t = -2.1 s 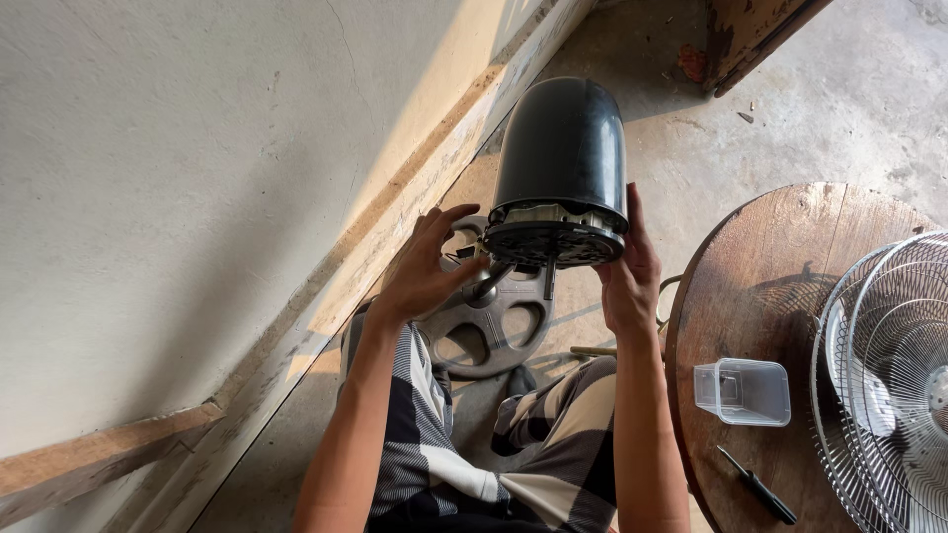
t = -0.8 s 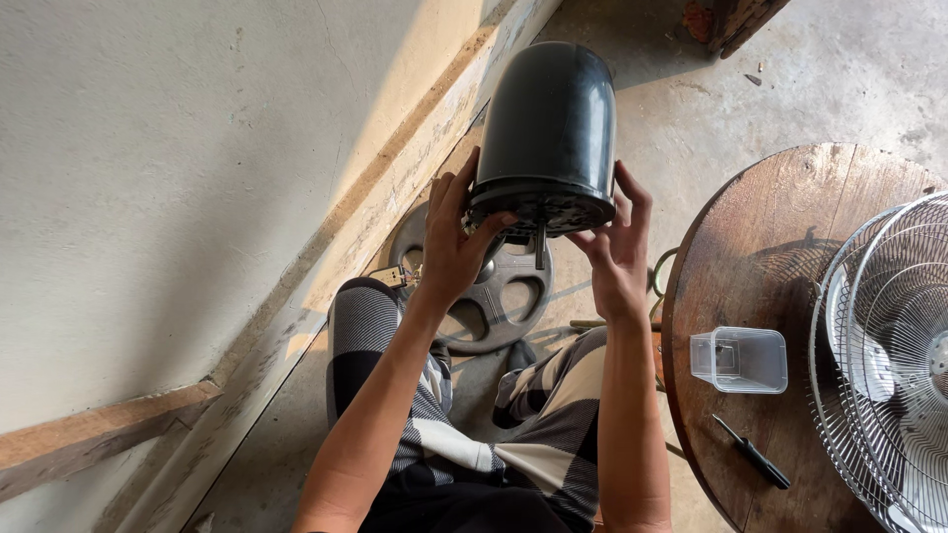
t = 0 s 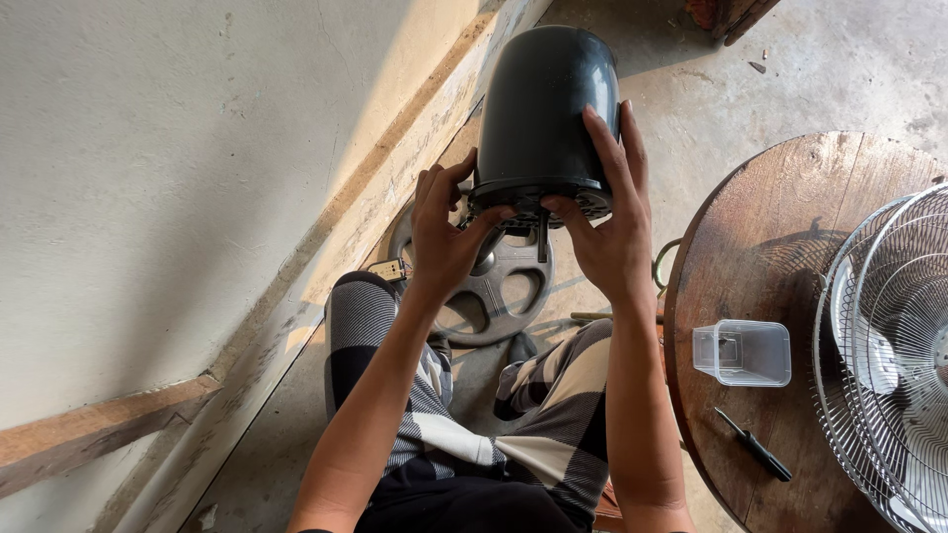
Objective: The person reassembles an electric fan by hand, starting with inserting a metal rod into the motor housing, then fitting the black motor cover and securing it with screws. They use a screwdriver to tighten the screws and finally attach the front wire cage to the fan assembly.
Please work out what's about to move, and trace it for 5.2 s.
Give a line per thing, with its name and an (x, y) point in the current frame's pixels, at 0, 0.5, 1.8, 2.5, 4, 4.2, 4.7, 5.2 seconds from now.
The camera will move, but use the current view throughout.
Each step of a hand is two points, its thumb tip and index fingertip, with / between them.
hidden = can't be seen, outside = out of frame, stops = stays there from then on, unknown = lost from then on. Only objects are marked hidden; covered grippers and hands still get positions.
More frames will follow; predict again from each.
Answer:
left hand: (519, 219)/(481, 159) (487, 231)/(474, 221) (476, 207)/(495, 200) (490, 227)/(489, 211) (500, 218)/(492, 202) (494, 236)/(484, 203) (512, 230)/(493, 210) (513, 241)/(453, 128)
right hand: (539, 202)/(591, 121) (565, 198)/(608, 119) (565, 183)/(610, 118) (568, 200)/(608, 119) (571, 199)/(607, 122) (576, 199)/(613, 120) (563, 195)/(604, 122) (561, 208)/(602, 121)

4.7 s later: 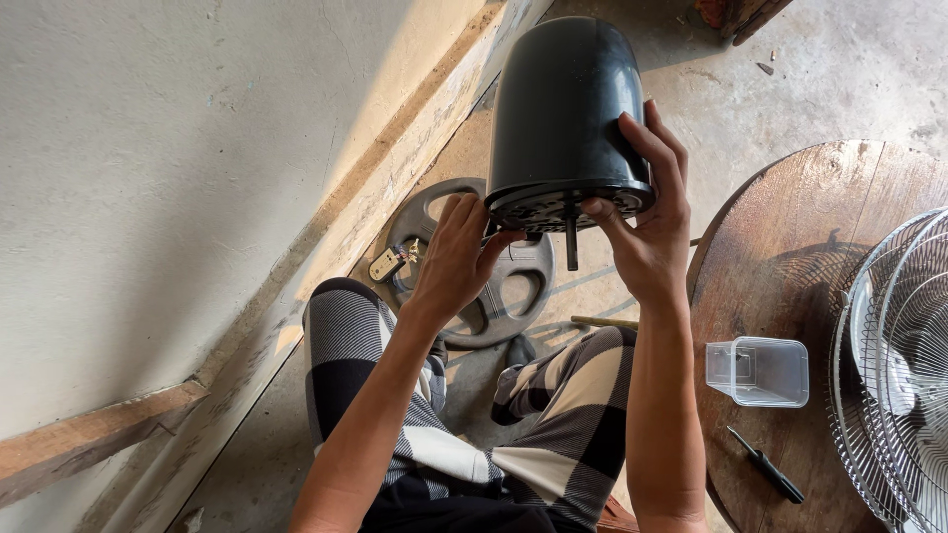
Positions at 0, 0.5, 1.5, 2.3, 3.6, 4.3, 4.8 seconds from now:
black fan motor housing: (569, 121) (572, 124) (585, 127) (594, 119) (581, 104) (579, 107) (599, 110)
left hand: (522, 238)/(503, 215) (525, 252)/(465, 130) (564, 209)/(502, 92) (545, 209)/(506, 118) (526, 203)/(509, 189) (523, 209)/(467, 112) (564, 182)/(510, 71)
right hand: (581, 207)/(628, 130) (578, 220)/(626, 128) (651, 170)/(647, 114) (595, 203)/(660, 122) (566, 216)/(657, 133) (587, 209)/(653, 135) (634, 184)/(654, 132)

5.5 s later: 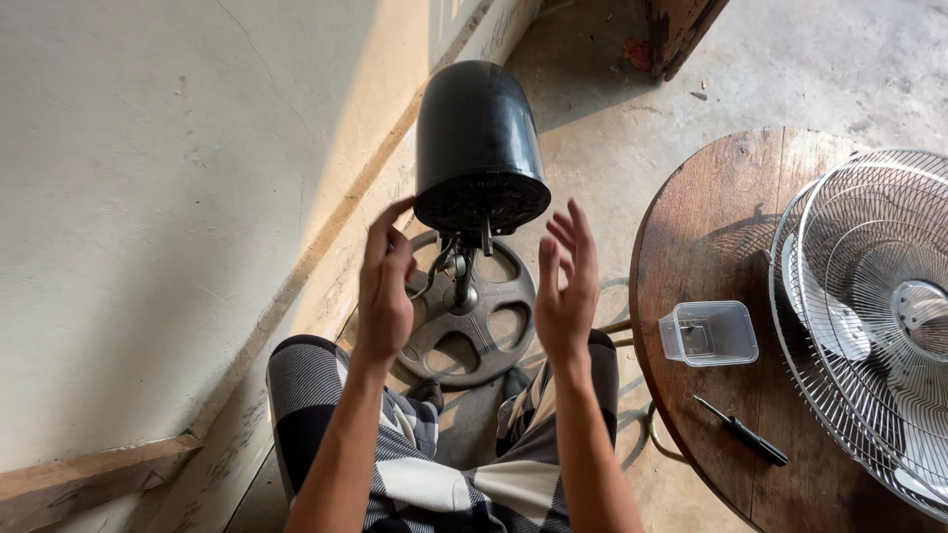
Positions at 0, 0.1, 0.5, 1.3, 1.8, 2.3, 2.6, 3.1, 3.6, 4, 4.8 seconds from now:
black fan motor housing: (478, 145) (478, 145) (478, 145) (478, 145) (478, 145) (478, 145) (478, 145) (474, 195) stops
small metal screw: hidden hidden hidden (469, 360) (466, 335) (463, 314) (461, 282) (458, 282) (461, 281) (459, 280) hidden
left hand: (398, 242)/(412, 205) (410, 270)/(426, 226) (433, 311)/(452, 276) (472, 363)/(460, 309) (452, 359)/(470, 305) (443, 311)/(437, 279) (431, 260)/(447, 259) (442, 270)/(452, 265) (447, 273)/(454, 274) stops
right hand: (546, 240)/(571, 202) (543, 268)/(560, 233) (522, 309)/(513, 290) (479, 363)/(479, 345) (461, 366)/(466, 350) (471, 320)/(472, 310) (464, 296)/(471, 284) (459, 294)/(467, 282) (463, 292)/(470, 281) (458, 289)/(465, 282) (465, 287)/(463, 289)

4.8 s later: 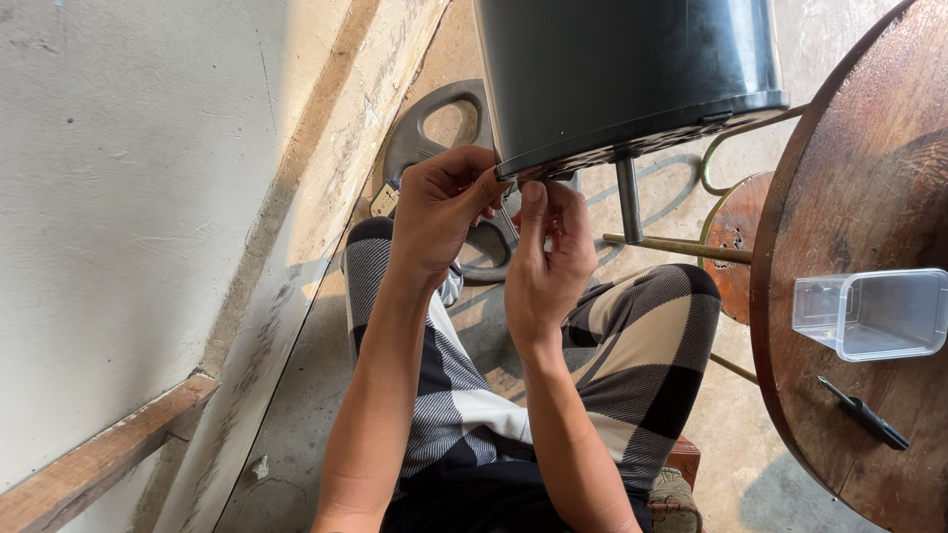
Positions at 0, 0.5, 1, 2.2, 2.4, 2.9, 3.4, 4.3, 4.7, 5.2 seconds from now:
black fan motor housing: (628, 52) (614, 42) (615, 38) (602, 17) (593, 21) (592, 18) (582, 8) stops
left hand: (507, 173)/(511, 172) (507, 173)/(511, 172) (508, 172)/(513, 170) (503, 169)/(508, 165) (498, 172)/(500, 166) (497, 171)/(498, 165) (488, 166)/(497, 166) (851, 436)/(850, 420) (839, 415)/(867, 396) (839, 407)/(868, 393)
right hand: (530, 193)/(524, 192) (529, 196)/(527, 185) (540, 189)/(527, 185) (534, 181)/(513, 186) (538, 186)/(522, 183) (516, 182)/(520, 173) (532, 196)/(530, 174) (885, 440)/(902, 427) (871, 435)/(905, 419) (861, 431)/(884, 412)

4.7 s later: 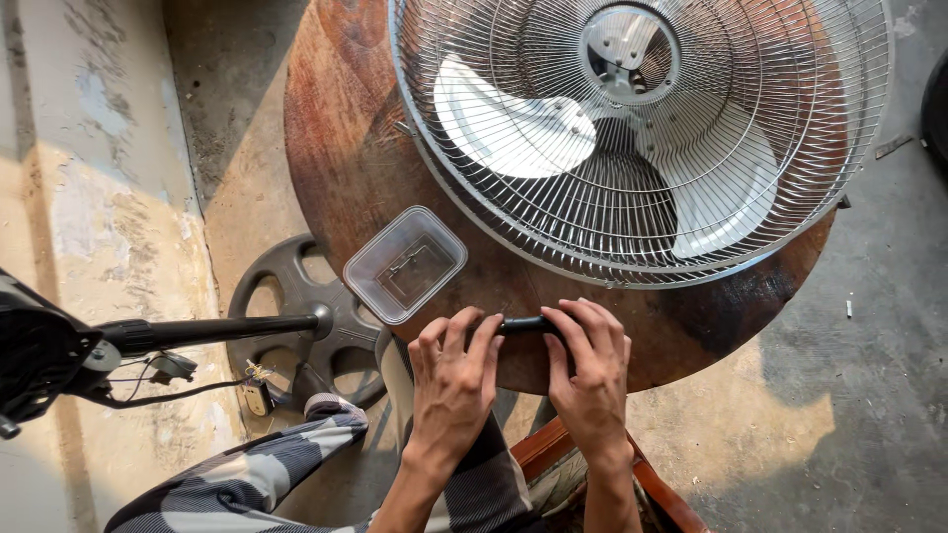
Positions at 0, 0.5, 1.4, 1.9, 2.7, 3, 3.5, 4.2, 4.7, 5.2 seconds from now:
black fan motor housing: (27, 352) (27, 352) (27, 352) (27, 352) outside outside outside outside outside outside
black-handled screwdriver: (512, 324) (504, 331) (298, 427) (165, 420) (191, 409) (187, 409) (186, 407) (193, 407) (183, 415) (173, 423)
left hand: (497, 347)/(495, 320) (477, 347)/(480, 323) (257, 442)/(223, 416) (0, 436)/(52, 415) (66, 394)/(84, 398) (60, 398)/(81, 402) (69, 396)/(88, 403) (66, 395)/(85, 401) (71, 400)/(100, 395) (95, 412)/(118, 400)
right hand: (549, 336)/(550, 308) (536, 342)/(529, 317) (303, 447)/(308, 420) (146, 443)/(156, 431) (165, 425)/(164, 413) (162, 426)/(162, 411) (161, 426)/(158, 408) (169, 425)/(171, 411) (157, 416)/(158, 427) (148, 438)/(158, 436)

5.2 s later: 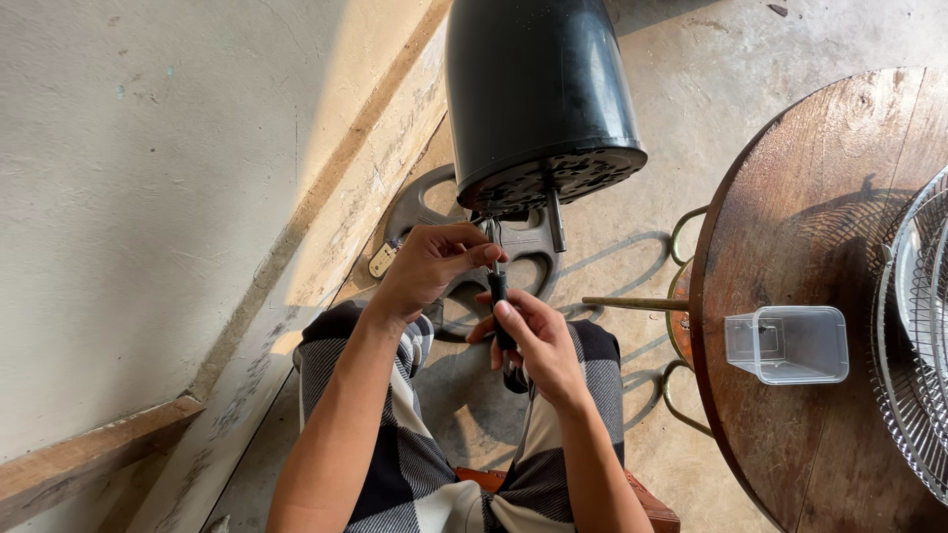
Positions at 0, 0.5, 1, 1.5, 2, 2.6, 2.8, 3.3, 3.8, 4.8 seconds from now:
left hand: (495, 255)/(499, 254) (496, 255)/(495, 261) (499, 291)/(511, 279) (502, 287)/(501, 275) (494, 270)/(509, 270) (499, 280)/(500, 274) (500, 279)/(503, 272) (500, 285)/(509, 273) (501, 286)/(500, 279) (494, 291)/(502, 278)
right hand: (501, 304)/(480, 298) (493, 322)/(483, 318) (505, 316)/(481, 316) (498, 331)/(502, 316) (501, 329)/(507, 318) (501, 327)/(494, 313) (499, 326)/(501, 314) (507, 323)/(496, 310) (492, 334)/(490, 328) (491, 330)/(481, 326)

